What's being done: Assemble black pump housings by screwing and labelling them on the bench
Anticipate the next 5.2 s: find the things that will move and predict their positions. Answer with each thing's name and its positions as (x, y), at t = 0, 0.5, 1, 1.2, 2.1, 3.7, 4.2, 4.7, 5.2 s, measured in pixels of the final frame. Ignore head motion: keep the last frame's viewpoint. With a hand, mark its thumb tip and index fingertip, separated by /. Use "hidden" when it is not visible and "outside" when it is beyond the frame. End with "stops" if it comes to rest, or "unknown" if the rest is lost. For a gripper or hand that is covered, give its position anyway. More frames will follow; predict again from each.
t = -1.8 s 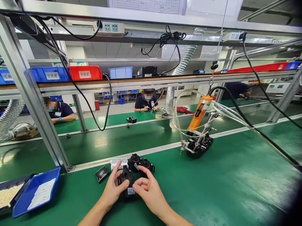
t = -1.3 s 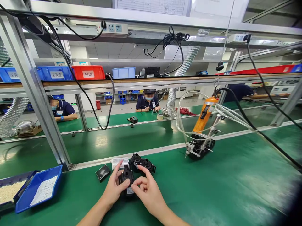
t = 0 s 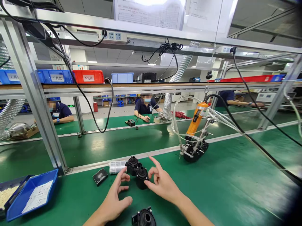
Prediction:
black pump housing: (142, 177) (131, 190) (128, 185) (129, 185) (128, 185) hidden hidden (154, 225) (154, 225)
black pump housing: (133, 165) (133, 165) (133, 165) (133, 165) (133, 165) (133, 165) (137, 169) (130, 188) (129, 183)
left hand: (131, 200)/(128, 169) (135, 207)/(126, 168) (130, 185)/(121, 163) (130, 183)/(122, 164) (129, 180)/(122, 164) (128, 183)/(133, 181) unknown
right hand: (147, 181)/(148, 157) (143, 189)/(139, 163) (137, 181)/(139, 189) (132, 186)/(136, 194) (132, 190)/(132, 195) (136, 186)/(137, 185) (144, 173)/(143, 157) (139, 185)/(137, 169) (132, 187)/(137, 193)

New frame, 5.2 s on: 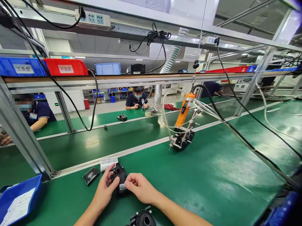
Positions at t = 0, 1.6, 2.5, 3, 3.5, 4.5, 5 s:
black pump housing: (120, 179) (158, 206) hidden hidden hidden hidden hidden
right hand: (122, 183)/(128, 188) outside/(149, 185) outside unknown

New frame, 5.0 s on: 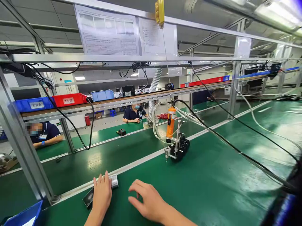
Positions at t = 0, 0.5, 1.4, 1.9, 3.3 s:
roll of silver labels: (111, 183) (123, 189) (125, 192) (127, 191) (134, 200)
left hand: (108, 180)/(109, 172) (122, 189)/(119, 176) (124, 184)/(123, 190) (122, 182)/(123, 183) (130, 189)/(129, 185)
right hand: (131, 201)/(129, 195) (132, 191)/(129, 180) (130, 180)/(131, 185) (132, 182)/(129, 172) (134, 183)/(132, 168)

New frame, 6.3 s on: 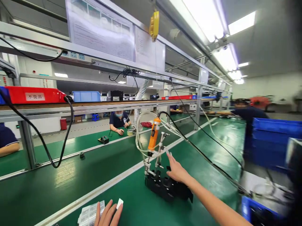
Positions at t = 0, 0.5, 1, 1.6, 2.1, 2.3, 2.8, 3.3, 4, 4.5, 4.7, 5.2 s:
black pump housing: hidden (150, 201) (126, 220) (126, 224) outside outside (107, 221) (107, 221) (107, 220) outside outside outside
black pump housing: hidden hidden (126, 196) (127, 196) (127, 196) (127, 196) (127, 196) (127, 196) (127, 196) (125, 194) (123, 197) (111, 214)
right hand: (170, 171)/(166, 153) (165, 215)/(167, 174) outside/(111, 213) (136, 192)/(142, 168) (138, 192)/(148, 173) (131, 187)/(137, 168) (114, 218)/(119, 186) (113, 223)/(117, 190) outside/(112, 193) (130, 194)/(128, 170) (121, 200)/(128, 174) (123, 191)/(128, 174)

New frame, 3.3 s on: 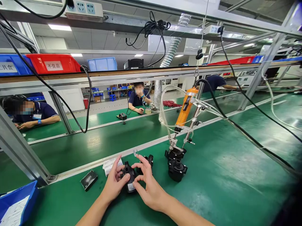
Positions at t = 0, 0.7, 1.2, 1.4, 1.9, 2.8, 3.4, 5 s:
black pump housing: (129, 178) (129, 177) (138, 202) (145, 214) stops
black pump housing: (146, 164) (146, 164) (146, 163) (144, 165) (132, 174) (129, 171) (130, 170) hidden
black pump housing: (176, 170) (176, 170) (176, 170) (176, 170) (176, 170) (176, 170) (176, 170) (138, 178)
left hand: (128, 174)/(121, 156) (128, 174)/(121, 156) outside/(138, 169) (127, 198)/(131, 161) (134, 174)/(123, 155) (130, 171)/(123, 155) (130, 172)/(121, 154) unknown
right hand: (135, 181)/(138, 158) (135, 184)/(134, 160) (151, 164)/(150, 144) (142, 167)/(149, 147) (145, 161)/(149, 147) (134, 175)/(136, 156) (136, 180)/(138, 152) (138, 172)/(141, 167)

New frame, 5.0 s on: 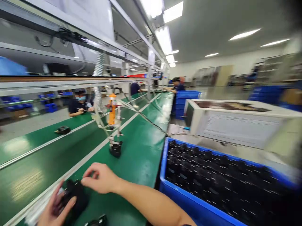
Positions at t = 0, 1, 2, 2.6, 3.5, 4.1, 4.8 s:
black pump housing: (75, 197) (69, 197) (103, 199) (104, 219) stops
black pump housing: (116, 149) (116, 149) (116, 149) (116, 149) (116, 149) (112, 162) (73, 194)
right hand: (76, 190)/(82, 180) (71, 198)/(81, 198) (115, 205)/(106, 189) (98, 177)/(96, 179) (120, 135)/(127, 130) (111, 152)/(117, 145) (78, 187)/(87, 187)

